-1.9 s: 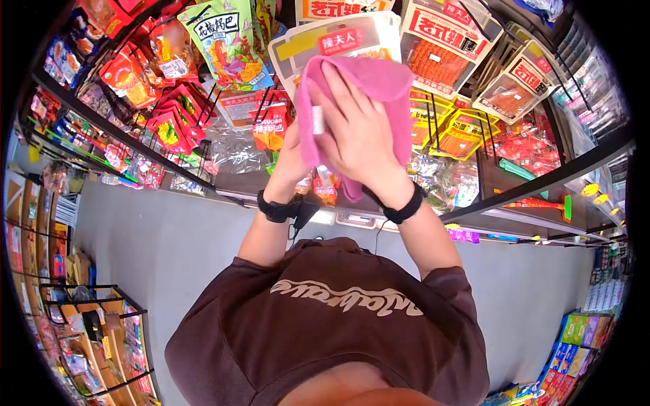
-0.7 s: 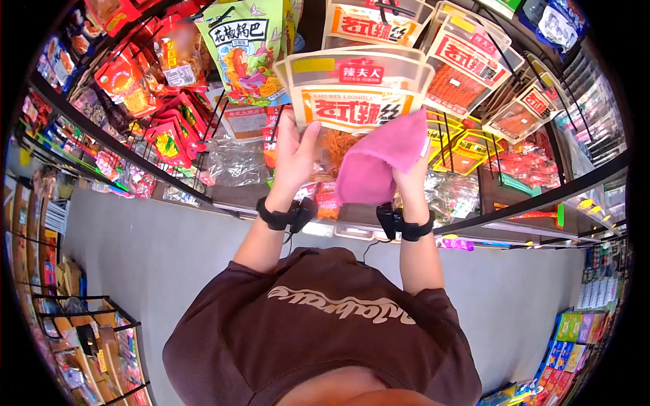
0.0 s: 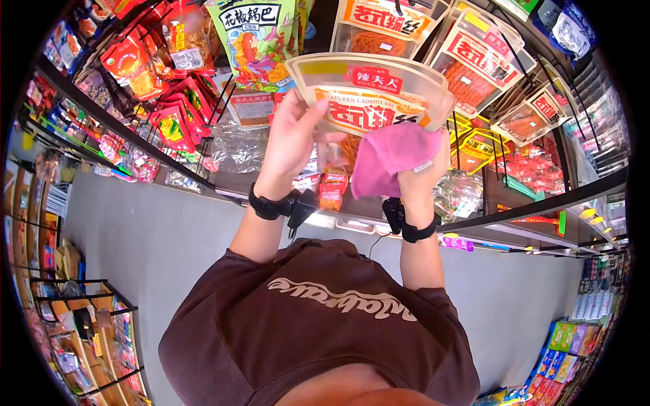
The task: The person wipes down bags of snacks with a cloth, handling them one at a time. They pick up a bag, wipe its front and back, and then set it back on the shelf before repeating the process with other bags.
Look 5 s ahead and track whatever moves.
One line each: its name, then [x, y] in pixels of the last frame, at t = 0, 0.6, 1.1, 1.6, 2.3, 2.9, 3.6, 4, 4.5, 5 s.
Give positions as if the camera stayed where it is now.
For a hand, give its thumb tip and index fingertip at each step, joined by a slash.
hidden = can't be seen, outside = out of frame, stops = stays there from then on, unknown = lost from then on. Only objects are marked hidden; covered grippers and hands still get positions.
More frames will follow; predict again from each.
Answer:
pink cloth: [392, 157] [395, 178] [435, 102] [425, 68] [427, 64] [447, 100] [516, 182] [463, 166] [445, 158] [407, 154]
stack of spicy strip snack bags: [364, 112] [357, 140] [353, 145] [352, 139] [352, 113] [359, 126] [341, 128] [348, 147] [363, 149] [375, 131]
spicy strip snack bag: [382, 22] [382, 22] [382, 22] [382, 22] [381, 36] [392, 65] [475, 143] [418, 141] [390, 148] [399, 123]
left hand: [323, 99]/[324, 87] [312, 94]/[328, 92] [314, 94]/[324, 89] [312, 88]/[326, 85] [314, 56]/[325, 52] [324, 60]/[340, 56] [291, 85]/[293, 82] [339, 100]/[350, 84] [342, 95]/[353, 86] [354, 99]/[369, 88]
right hand: [402, 139]/[417, 126] [404, 159]/[434, 136] [477, 82]/[461, 70] [439, 48]/[433, 42] [421, 53]/[429, 46] [430, 90]/[452, 68] [506, 167]/[521, 154] [460, 151]/[471, 137] [431, 144]/[450, 129] [374, 145]/[406, 106]

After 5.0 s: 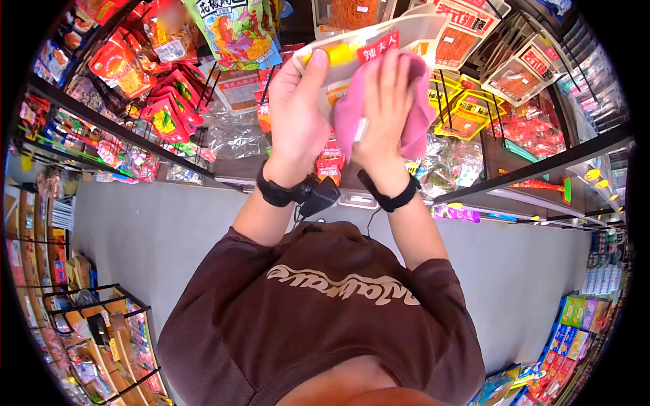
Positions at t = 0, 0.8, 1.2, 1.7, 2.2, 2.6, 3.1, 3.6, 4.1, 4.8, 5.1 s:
pink cloth: [384, 104] [395, 111] [428, 99] [334, 111] [352, 109] [411, 113] [426, 114] [424, 113] [432, 120] [431, 129] [419, 121]
stack of spicy strip snack bags: [343, 81] [320, 77] [319, 88] [320, 84] [319, 91] [333, 116] [367, 99] [340, 130] [354, 124] [358, 129] [352, 129]
spicy strip snack bag: [366, 69] [329, 74] [317, 93] [313, 97] [320, 98] [331, 123] [349, 135] [339, 137] [353, 136] stops
left hand: [316, 53]/[332, 42] [233, 51]/[245, 32] [279, 62]/[278, 41] [296, 60]/[304, 44] [298, 70]/[261, 46] [295, 78]/[271, 52] [334, 102]/[322, 73] [293, 96]/[277, 69] [329, 103]/[331, 90] [317, 90]/[319, 77] [318, 97]/[310, 79]
right hand: [348, 99]/[375, 56] [413, 81]/[412, 72] [434, 89]/[446, 76] [343, 89]/[345, 65] [368, 78]/[378, 75] [426, 66]/[439, 62] [444, 62]/[450, 60] [428, 67]/[452, 59] [443, 79]/[469, 76] [440, 91]/[470, 89] [429, 83]/[450, 72]

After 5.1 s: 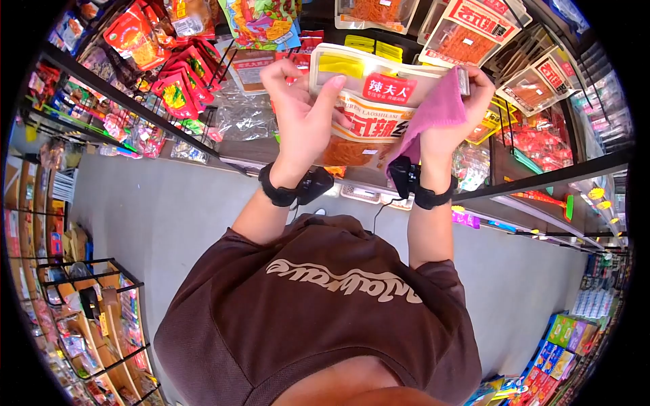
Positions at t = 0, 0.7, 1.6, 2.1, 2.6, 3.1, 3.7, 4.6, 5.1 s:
pink cloth: [435, 114] [421, 116] [402, 120] [388, 58] [380, 40] [425, 9] [414, 1] [416, 8] [422, 7]
stack of spicy strip snack bags: [368, 114] [378, 107] [378, 32] [342, 38] [314, 30] [320, 44] [336, 37] [337, 61] [329, 68]
spicy strip snack bag: [368, 122] [378, 114] [378, 37] [340, 48] [313, 35] [322, 46] [338, 40] [337, 64] [331, 71]
spicy strip snack bag: [376, 10] [376, 10] [376, 10] [376, 10] [376, 10] [376, 10] outside outside outside
left hand: [337, 78]/[331, 60] [383, 116]/[385, 91] [343, 45]/[343, 36] [327, 27]/[341, 18] [313, 37]/[329, 27] [287, 20]/[305, 16] [297, 11]/[310, 10] [304, 37]/[313, 28] [299, 45]/[308, 36]
right hand: [447, 78]/[469, 70] [421, 82]/[445, 75] [451, 151]/[424, 125] [400, 81]/[399, 58] [354, 40]/[399, 14] outside outside outside [427, 4]/outside

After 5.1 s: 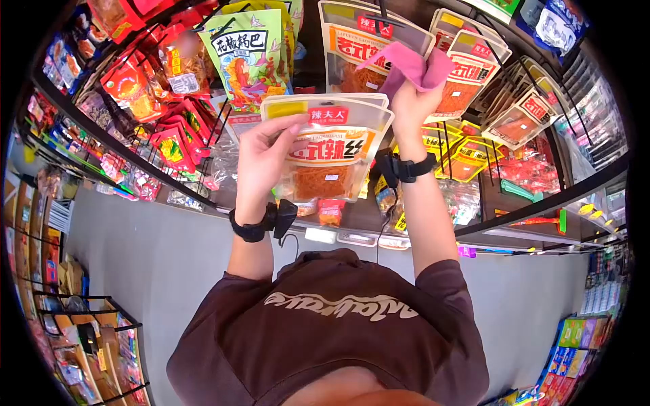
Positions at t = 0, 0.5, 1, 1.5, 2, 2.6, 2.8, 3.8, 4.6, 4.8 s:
pink cloth: [410, 69] [414, 77] [458, 127] [464, 190] [430, 221] [462, 229] [430, 247] [483, 232] [505, 226] [495, 236]
stack of spicy strip snack bags: [325, 146] [315, 150] [293, 164] [315, 191] [408, 210] [440, 232] [441, 227] [448, 255] [440, 244] [445, 249]
spicy strip snack bag: [327, 149] [315, 153] [293, 166] hidden hidden hidden hidden hidden hidden hidden
spicy strip snack bag: [372, 55] [370, 64] [393, 110] [391, 185] [404, 196] [432, 221] [431, 215] [445, 252] [431, 237] [436, 242]
left hand: [296, 123]/[304, 112] [289, 128]/[299, 116] [263, 140]/[277, 133] [302, 199]/[323, 157] [380, 196]/[392, 176] [418, 225]/[424, 204] [415, 227]/[417, 203] [443, 237]/[442, 235] [413, 227]/[422, 215] [421, 231]/[429, 219]
right hand: [415, 66]/[426, 54] [418, 72]/[432, 57] [459, 117]/[479, 105] [467, 173]/[475, 160] [390, 236]/[414, 217] [422, 237]/[450, 213] [403, 248]/[422, 223] [476, 218]/[481, 217] [528, 234]/[526, 212] [517, 240]/[512, 212]

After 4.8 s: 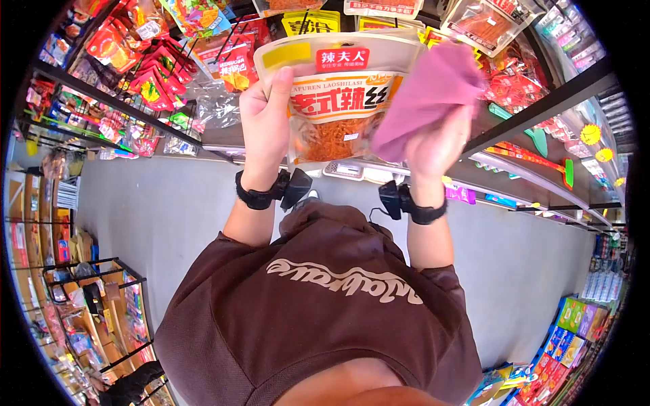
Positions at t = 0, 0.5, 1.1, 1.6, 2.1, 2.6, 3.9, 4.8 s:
pink cloth: [432, 96] [403, 101] [405, 97] [377, 95] [322, 94] [326, 43] [306, 2] [322, 45]
stack of spicy strip snack bags: [340, 99] [341, 104] [339, 106] [320, 107] [262, 114] [227, 101] [220, 104] [204, 96]
spicy strip snack bag: [340, 101] [341, 107] [339, 110] [321, 109] [263, 116] [227, 106] [219, 106] hidden
spicy strip snack bag: [288, 5] [288, 5] [288, 5] [288, 5] [288, 5] [288, 5] outside [271, 44]
left hand: [285, 68]/[309, 63] [291, 72]/[308, 67] [298, 71]/[300, 55] [265, 88]/[262, 75] [211, 95]/[216, 81] [178, 85]/[181, 79] [200, 81]/[205, 72] [174, 72]/[202, 69]
right hand: [466, 100]/[453, 68] [407, 85]/[417, 75] [405, 78]/[418, 63] [374, 81]/[389, 74] [320, 79]/[336, 69] [345, 22]/[350, 9] outside [318, 13]/outside

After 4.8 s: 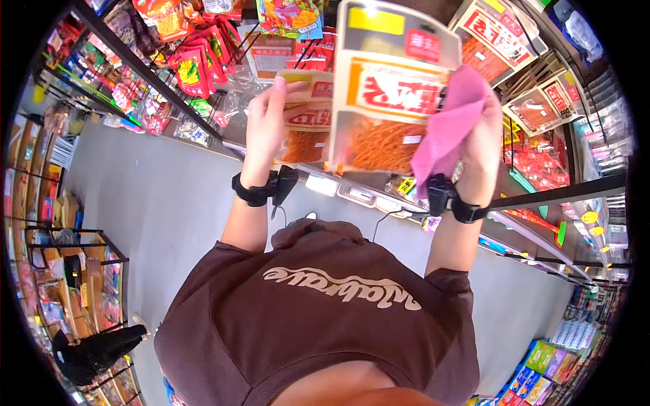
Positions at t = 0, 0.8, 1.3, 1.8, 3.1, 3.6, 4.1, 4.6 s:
pink cloth: [450, 124] [421, 163] [424, 177] [430, 172] [397, 123] [430, 71] [429, 64] [429, 62]
stack of spicy strip snack bags: [307, 118] [403, 150] [416, 166] [408, 170] [346, 111] [376, 37] [394, 34] [393, 40]
spicy strip snack bag: [392, 91] [419, 142] [414, 162] [406, 166] [342, 110] [373, 32] [394, 32] [393, 39]
left hand: [281, 77]/[306, 83] [383, 121]/[396, 116] [368, 144]/[391, 128] [359, 147]/[382, 135] [289, 62]/[303, 44] outside outside outside
right hand: [457, 92]/[456, 71] [382, 173]/[404, 141] [404, 177]/[439, 146] [404, 170]/[429, 138] [438, 81]/[445, 64] [470, 36]/[469, 27] [470, 28]/[469, 20] [463, 27]/[462, 20]

